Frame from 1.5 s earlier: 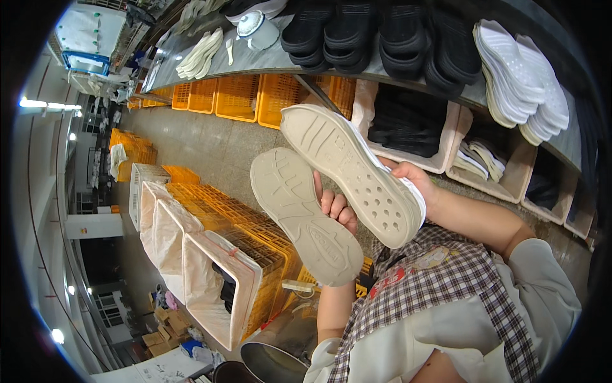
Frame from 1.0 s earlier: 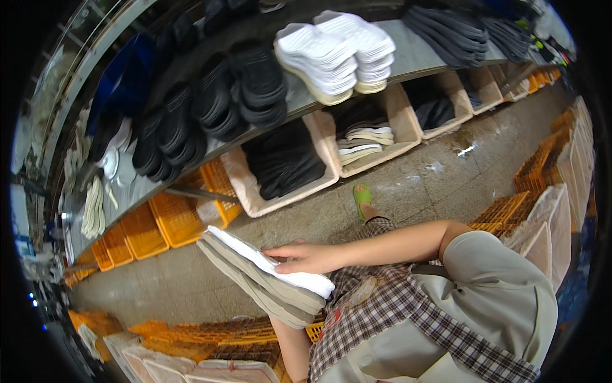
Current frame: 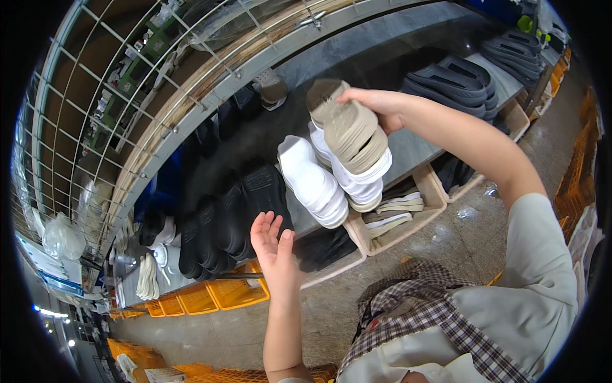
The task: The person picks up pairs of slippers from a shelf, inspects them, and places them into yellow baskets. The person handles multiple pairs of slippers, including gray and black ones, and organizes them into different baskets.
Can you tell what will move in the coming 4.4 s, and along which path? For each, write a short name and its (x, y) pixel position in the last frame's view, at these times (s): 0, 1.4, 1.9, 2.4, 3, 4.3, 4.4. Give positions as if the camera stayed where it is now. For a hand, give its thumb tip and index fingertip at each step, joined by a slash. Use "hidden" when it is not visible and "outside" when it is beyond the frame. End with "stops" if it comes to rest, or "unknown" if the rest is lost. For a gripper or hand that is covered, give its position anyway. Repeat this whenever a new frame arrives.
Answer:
stack of beige and white soles with handwriting: (350, 132) (337, 142) stops
stack of beige and white soles: (271, 88) (256, 109) (293, 311) (329, 325) (337, 321) (323, 330) (332, 337)
left hand: (290, 232)/(261, 213) (240, 138)/(249, 132) (265, 326)/(277, 291) (321, 281)/(340, 272) (334, 276)/(351, 285) (334, 305)/(348, 287) (331, 308)/(351, 301)
right hand: (339, 101)/(337, 122) (320, 255)/(315, 238) (300, 319)/(314, 266) (330, 337)/(352, 294) (355, 324)/(355, 295) (354, 340)/(365, 323) (358, 342)/(361, 323)

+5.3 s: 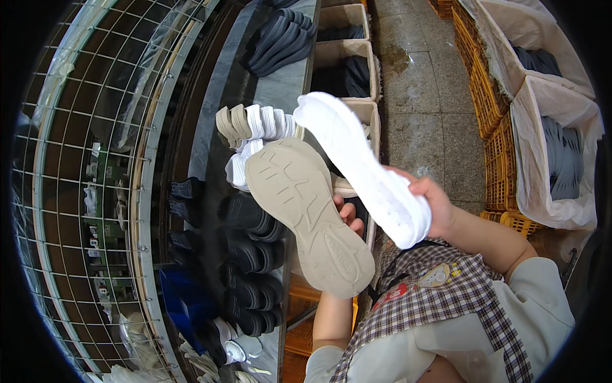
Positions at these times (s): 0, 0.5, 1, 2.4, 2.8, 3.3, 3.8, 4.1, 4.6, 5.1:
stack of beige and white soles with handwriting: (237, 124) (237, 124) (237, 124) (232, 118) (350, 56) (425, 116) (431, 152) (418, 157) (400, 136) (359, 145)
stack of beige and white soles: (330, 201) (334, 201) (357, 211) (222, 164) (342, 116) (345, 137) (331, 158) stops
left hand: (313, 223)/(331, 196) (315, 225)/(320, 225) (339, 199)/(354, 192) (213, 151)/(230, 142) (337, 111)/(329, 120) (345, 138)/(327, 140) (334, 171)/(320, 159) (336, 167)/(323, 160) (367, 148)/(367, 132) (347, 168)/(337, 166)
right hand: (410, 193)/(369, 174) (414, 181)/(380, 185) (388, 194)/(369, 188) (219, 106)/(236, 125) (352, 45)/(345, 68) (434, 113)/(436, 123) (432, 149)/(436, 160) (429, 150)/(431, 164) (410, 142)/(403, 154) (412, 110)/(409, 110)

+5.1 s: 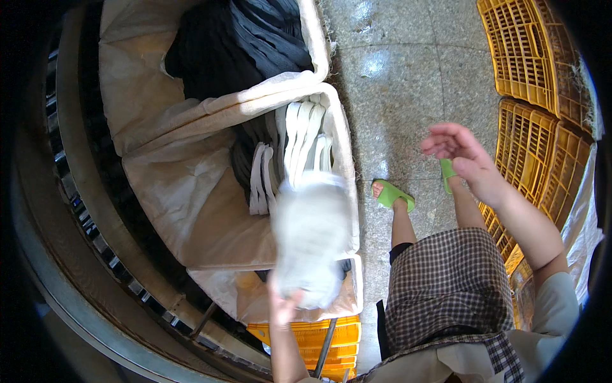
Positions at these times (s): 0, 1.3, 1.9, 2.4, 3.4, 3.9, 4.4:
stack of beige and white soles with handwriting: (311, 239) (216, 175) hidden hidden hidden hidden hidden
black slipper sole: (146, 322) (146, 322) (146, 322) (146, 322) (135, 283) (141, 274) (163, 340)
left hand: (303, 289)/(283, 264) (376, 309)/(363, 291) (376, 349)/(367, 337) (378, 352)/(369, 343) (366, 359)/(363, 353) (383, 357)/(384, 351) (357, 368)/(353, 363)
right hand: (444, 168)/(430, 149) (458, 249)/(456, 240) outside (182, 363)/(173, 358) (138, 277)/(142, 259) (150, 276)/(152, 267) (151, 332)/(156, 327)

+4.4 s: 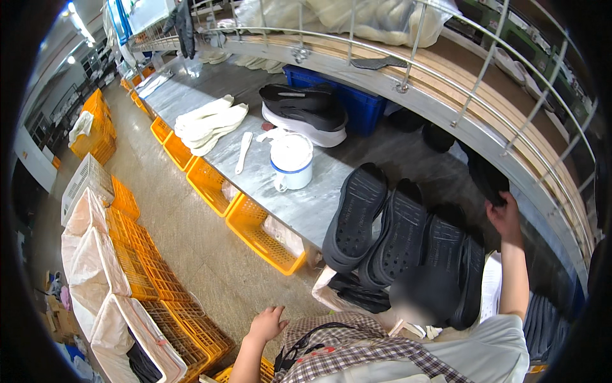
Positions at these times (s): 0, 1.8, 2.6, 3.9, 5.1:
black slipper sole: (488, 177) (185, 263) (166, 260) (131, 379) (150, 376)
pair of black slipper soles: (304, 103) (304, 103) (303, 100) (136, 350) (167, 351)
left hand: (287, 323)/(282, 309) (185, 274)/(175, 270) (169, 269)/(169, 261) (142, 368)/(142, 351) (155, 368)/(159, 353)
right hand: (502, 191)/(494, 191) (324, 102)/(325, 101) (327, 96)/(328, 94) outside/(138, 345) (164, 366)/(160, 355)

